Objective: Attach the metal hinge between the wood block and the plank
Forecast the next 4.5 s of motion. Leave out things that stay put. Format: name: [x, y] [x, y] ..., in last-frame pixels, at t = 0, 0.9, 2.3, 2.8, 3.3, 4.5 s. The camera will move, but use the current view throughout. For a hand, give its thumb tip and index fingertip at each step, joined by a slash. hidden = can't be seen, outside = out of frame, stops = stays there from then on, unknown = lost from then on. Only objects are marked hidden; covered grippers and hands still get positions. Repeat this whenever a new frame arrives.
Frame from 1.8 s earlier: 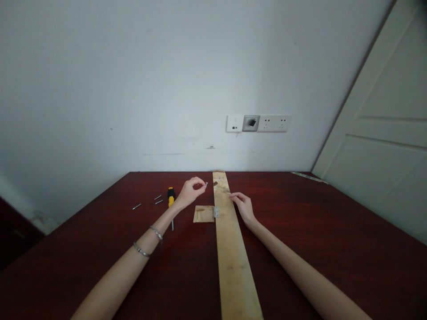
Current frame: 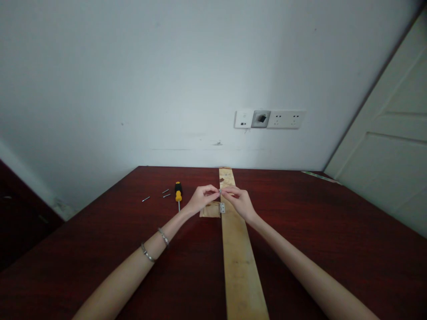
small silver screw: [220, 191] [228, 193] [223, 204] stops
left hand: [221, 194]/[219, 196] [214, 189]/[215, 189] [210, 188]/[212, 191] [209, 189]/[212, 192] [209, 189]/[212, 193] [209, 185]/[211, 188]
right hand: [222, 192]/[219, 193] [227, 193]/[227, 195] [223, 201]/[224, 202] [224, 202]/[224, 202] [224, 202]/[224, 203] [229, 196]/[226, 195]

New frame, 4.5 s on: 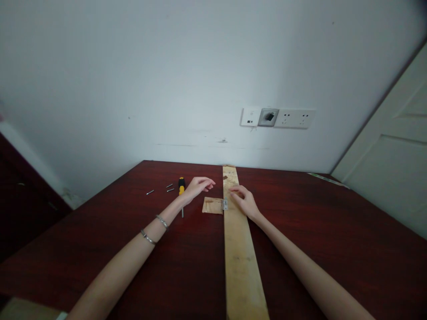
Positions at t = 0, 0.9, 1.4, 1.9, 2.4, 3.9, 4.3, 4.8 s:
small silver screw: [150, 191] [148, 193] [150, 193] [156, 185] [217, 174] [228, 185] [231, 188] [228, 202]
left hand: [212, 181]/[214, 185] [147, 195]/[147, 195] [148, 195]/[149, 195] [154, 187]/[154, 188] [216, 177]/[215, 178] [228, 189]/[227, 189] [225, 186]/[226, 185] [217, 180]/[219, 182]
right hand: [232, 193]/[229, 192] [233, 191]/[230, 190] [233, 192]/[229, 192] [230, 192]/[227, 193] [228, 187]/[225, 186] [229, 186]/[228, 187] [231, 188]/[230, 190] [227, 200]/[227, 203]

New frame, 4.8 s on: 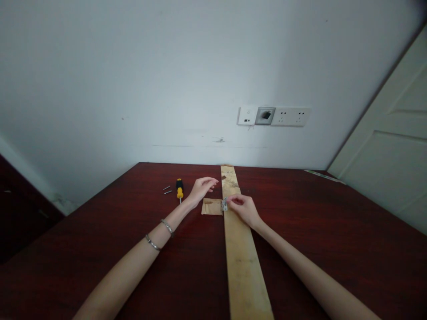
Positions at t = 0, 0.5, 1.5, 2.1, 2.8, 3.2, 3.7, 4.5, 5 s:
small silver screw: [167, 188] [167, 188] [167, 188] [167, 188] [167, 188] [167, 188] [167, 188] [168, 184] [197, 166]
left hand: [216, 181]/[218, 182] [215, 182]/[217, 183] [214, 182]/[217, 185] [214, 183]/[217, 185] [211, 181]/[213, 182] [176, 176]/[176, 176] [164, 190]/[163, 190] [164, 187]/[164, 188] [198, 169]/[197, 171]
right hand: [227, 200]/[226, 203] [229, 205]/[227, 206] [227, 207]/[226, 210] [227, 208]/[227, 211] [235, 204]/[236, 204] [235, 204]/[236, 204] [234, 204]/[235, 205] [233, 204]/[234, 205] [231, 191]/[230, 191]

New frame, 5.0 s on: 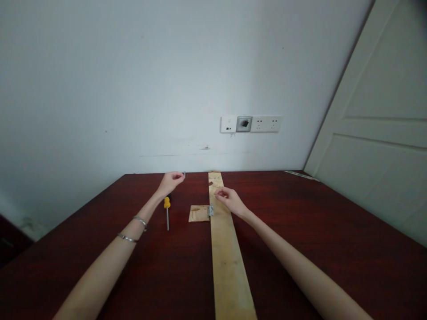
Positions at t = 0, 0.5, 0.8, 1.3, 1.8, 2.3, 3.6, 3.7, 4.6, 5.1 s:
small silver screw: [183, 174] [208, 182] [207, 183] [208, 188] [208, 194] [211, 199] [208, 204] stops
left hand: [184, 177]/[184, 179] [207, 186]/[206, 187] [207, 188]/[207, 189] [208, 193]/[208, 193] [208, 202]/[208, 196] [203, 230]/[204, 206] [202, 225]/[203, 208] stops
right hand: [216, 196]/[215, 196] [211, 189]/[209, 189] [210, 188]/[208, 188] [210, 189]/[209, 190] [208, 193]/[209, 194] [211, 197]/[211, 198] [208, 201]/[207, 202] [208, 201]/[207, 203] [207, 204]/[206, 205] [208, 205]/[207, 206]

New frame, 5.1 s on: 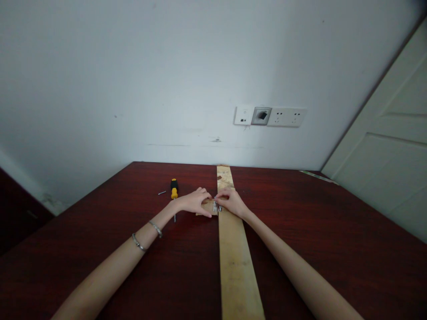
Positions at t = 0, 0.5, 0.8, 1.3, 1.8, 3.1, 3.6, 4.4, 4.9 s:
small silver screw: [161, 192] [161, 192] [161, 192] [161, 192] [161, 192] [161, 192] [163, 194] [164, 193] [193, 176]
left hand: [211, 219]/[210, 203] [210, 218]/[211, 201] [211, 218]/[211, 201] [210, 219]/[211, 201] [210, 220]/[211, 201] [158, 187]/[159, 188] [158, 195]/[160, 197] [159, 196]/[159, 198] [189, 179]/[189, 180]
right hand: [216, 200]/[215, 200] [216, 200]/[215, 202] [217, 201]/[215, 202] [219, 199]/[215, 197] [223, 192]/[220, 195] [224, 193]/[221, 199] [224, 195]/[221, 201] [223, 195]/[220, 201] [223, 189]/[220, 193]

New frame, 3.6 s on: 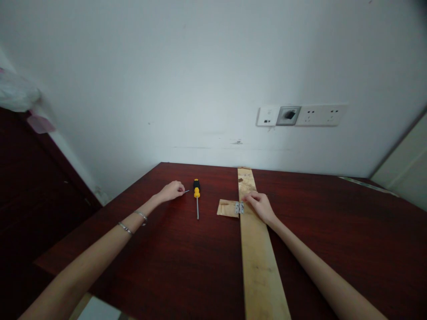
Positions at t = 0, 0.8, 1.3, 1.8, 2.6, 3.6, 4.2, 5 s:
small silver screw: [187, 191] [188, 190] [215, 176] [246, 177] [243, 183] [238, 203] [237, 207] [237, 209]
left hand: [182, 192]/[184, 194] [183, 193]/[183, 195] [211, 179]/[212, 180] [245, 180]/[242, 181] [245, 186]/[243, 186] [233, 223]/[235, 200] [234, 222]/[234, 203] [235, 221]/[233, 204]
right hand: [246, 196]/[243, 202] [245, 196]/[242, 202] [245, 191]/[242, 194] [253, 174]/[248, 177] [244, 183]/[244, 184] [238, 201]/[238, 200] [236, 206]/[236, 205] [236, 208]/[235, 207]

